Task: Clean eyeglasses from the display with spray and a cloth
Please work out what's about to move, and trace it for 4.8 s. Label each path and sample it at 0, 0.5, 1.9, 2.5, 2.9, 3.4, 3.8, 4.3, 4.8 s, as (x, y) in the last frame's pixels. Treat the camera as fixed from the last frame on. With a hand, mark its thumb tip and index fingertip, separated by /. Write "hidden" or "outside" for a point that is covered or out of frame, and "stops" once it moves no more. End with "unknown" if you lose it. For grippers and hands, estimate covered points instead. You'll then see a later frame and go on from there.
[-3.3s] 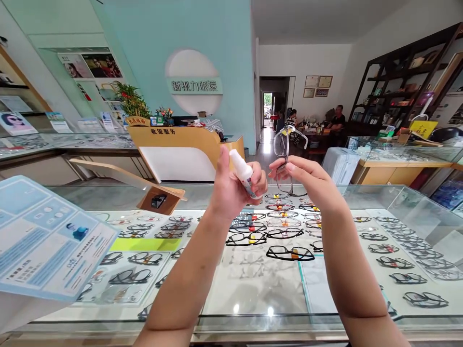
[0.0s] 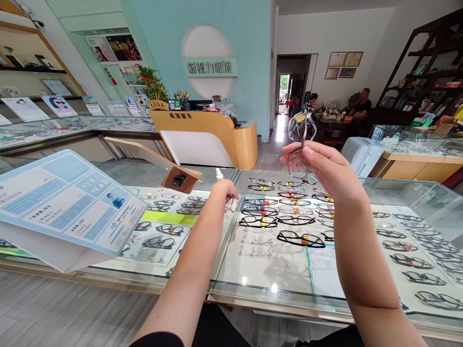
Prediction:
beige cleaning cloth: (232, 202) (241, 170) (277, 171) (294, 173) (289, 178) (290, 173) (291, 169) (294, 174) (296, 169)
left hand: (240, 201)/(236, 193) (243, 162)/(239, 165) (280, 150)/(270, 158) (298, 156)/(280, 151) (302, 164)/(298, 154) (299, 152)/(294, 150) (291, 147)/(292, 158) (299, 155)/(292, 155) (306, 163)/(301, 160)
right hand: (300, 148)/(283, 152) (299, 148)/(283, 155) (297, 145)/(286, 150) (295, 146)/(278, 146) (296, 147)/(277, 147) (297, 141)/(269, 151) (296, 141)/(271, 150) (299, 138)/(268, 145) (309, 132)/(277, 145)

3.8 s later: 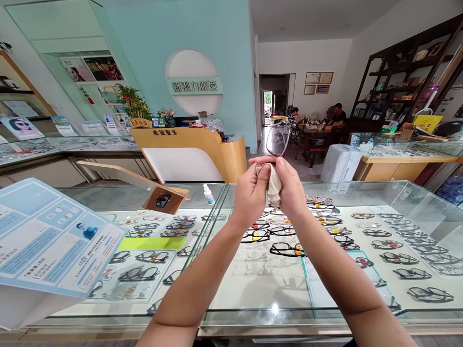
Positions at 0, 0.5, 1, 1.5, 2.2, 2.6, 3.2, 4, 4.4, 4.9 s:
beige cleaning cloth: (272, 184) (274, 188) (275, 184) (273, 190) (251, 184) (253, 183) (260, 187) (263, 189) (258, 187) (242, 171)
clear gray-framed eyeglasses: (277, 154) (278, 154) (280, 153) (277, 155) (260, 167) (260, 164) (248, 154) (261, 160) (248, 153) (261, 164)
left hand: (272, 163)/(276, 171) (280, 168)/(275, 168) (286, 176)/(284, 172) (270, 164)/(271, 179) (246, 151)/(258, 168) (265, 164)/(259, 162) (264, 160)/(256, 172) (274, 170)/(262, 166) (253, 153)/(248, 176) (236, 150)/(241, 159)
right hand: (275, 156)/(254, 166) (278, 154)/(251, 161) (286, 148)/(260, 161) (276, 153)/(253, 163) (266, 179)/(264, 197) (267, 172)/(267, 194) (265, 179)/(272, 200) (268, 170)/(274, 194) (260, 181)/(267, 203) (275, 163)/(267, 188)

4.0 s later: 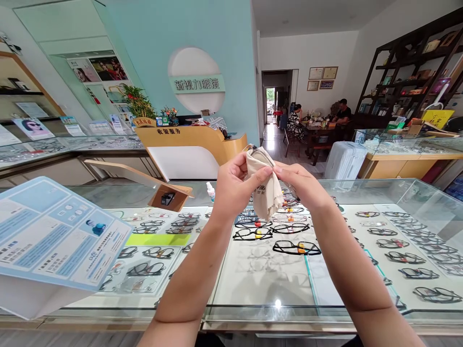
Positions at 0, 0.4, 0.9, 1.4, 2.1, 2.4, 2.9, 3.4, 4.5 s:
beige cleaning cloth: (265, 187) (261, 184) (244, 169) (239, 173) (243, 179) (222, 174) (215, 173) stops
clear gray-framed eyeglasses: (263, 157) (250, 151) (263, 161) (267, 161) (268, 170) (269, 155) (260, 149) (265, 143) (264, 144)
left hand: (276, 168)/(265, 163) (256, 150)/(250, 174) (238, 147)/(243, 156) (273, 176)/(254, 150) (278, 188)/(263, 149) (263, 172)/(228, 137) (253, 162)/(220, 137) (250, 160)/(223, 132) (234, 155)/(223, 131)
right hand: (271, 167)/(277, 192) (263, 178)/(270, 201) (278, 160)/(270, 186) (283, 160)/(276, 192) (284, 173)/(280, 199) (302, 166)/(299, 145) (285, 165)/(300, 136) (291, 158)/(306, 124) (291, 158)/(303, 132)

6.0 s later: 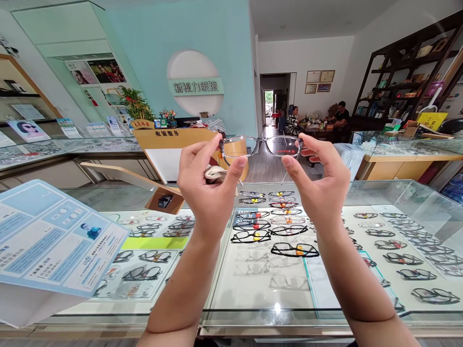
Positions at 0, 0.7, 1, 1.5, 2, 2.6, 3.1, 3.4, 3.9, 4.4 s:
beige cleaning cloth: (216, 173) (212, 175) (211, 175) (217, 171) (220, 172) (216, 172) (214, 175) (220, 171) (226, 173) (221, 177)
left hand: (247, 156)/(227, 137) (247, 156)/(224, 141) (246, 159)/(222, 140) (249, 156)/(230, 139) (251, 157)/(236, 141) (250, 156)/(229, 145) (252, 162)/(225, 141) (253, 161)/(231, 136) (253, 159)/(228, 134) (251, 164)/(209, 133)
right hand: (285, 158)/(294, 137) (276, 161)/(281, 145) (276, 162)/(280, 146) (284, 158)/(293, 134) (287, 157)/(297, 132) (286, 157)/(292, 136) (282, 159)/(284, 140) (284, 159)/(298, 128) (280, 165)/(298, 127) (293, 158)/(296, 128)

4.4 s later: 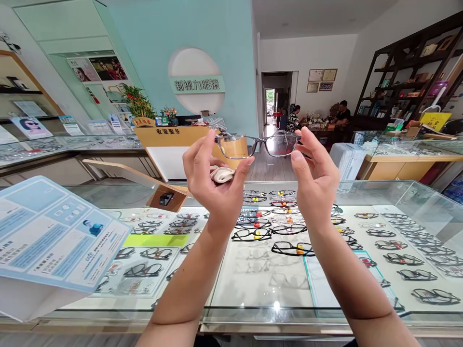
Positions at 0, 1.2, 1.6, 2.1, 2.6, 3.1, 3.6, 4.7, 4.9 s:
beige cleaning cloth: (223, 175) (227, 175) (228, 175) (229, 174) (228, 175) (228, 176) (230, 178) (253, 198) (254, 198)
left hand: (253, 162)/(211, 131) (257, 161)/(223, 134) (257, 163)/(223, 134) (256, 159)/(226, 132) (257, 162)/(223, 133) (255, 157)/(228, 144) (247, 154)/(230, 143) (260, 149)/(270, 169) (264, 152)/(273, 175)
right hand: (295, 156)/(299, 127) (306, 147)/(297, 138) (307, 145)/(298, 141) (307, 145)/(296, 141) (307, 145)/(299, 142) (305, 146)/(300, 152) (299, 149)/(296, 158) (271, 165)/(268, 162) (270, 167)/(268, 163)

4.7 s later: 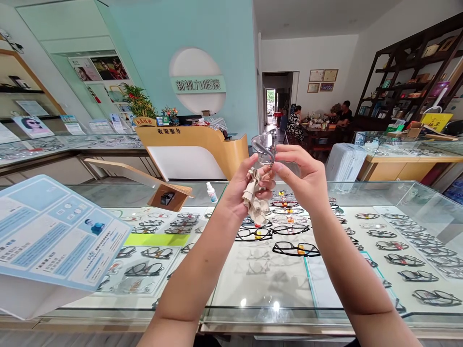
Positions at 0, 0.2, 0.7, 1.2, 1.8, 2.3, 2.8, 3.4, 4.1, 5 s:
beige cleaning cloth: (255, 198) (257, 198) (250, 187) (234, 189) (232, 206) (238, 200) (234, 189) (254, 181) (247, 182) (245, 182)
clear gray-framed eyeglasses: (265, 151) (267, 151) (277, 147) (254, 195) (251, 193) (251, 193) hidden hidden hidden hidden
black eyeglasses with yellow tag: (257, 199) (257, 199) (257, 199) (257, 199) (257, 199) (248, 199) (250, 192) (292, 145) (274, 160) (269, 162)
left hand: (262, 149)/(272, 169) (267, 152)/(275, 175) (259, 152)/(261, 169) (246, 180)/(239, 187) (245, 201)/(240, 201) (240, 202)/(241, 202) (239, 191)/(238, 193) (276, 167)/(266, 173) (270, 165)/(264, 164) (271, 167)/(261, 169)
right hand: (274, 165)/(271, 162) (273, 167)/(270, 163) (279, 159)/(277, 160) (260, 199)/(259, 203) (252, 216)/(258, 211) (247, 216)/(256, 214) (257, 195)/(266, 201) (290, 147)/(291, 157) (275, 163)/(277, 172) (269, 169)/(272, 178)

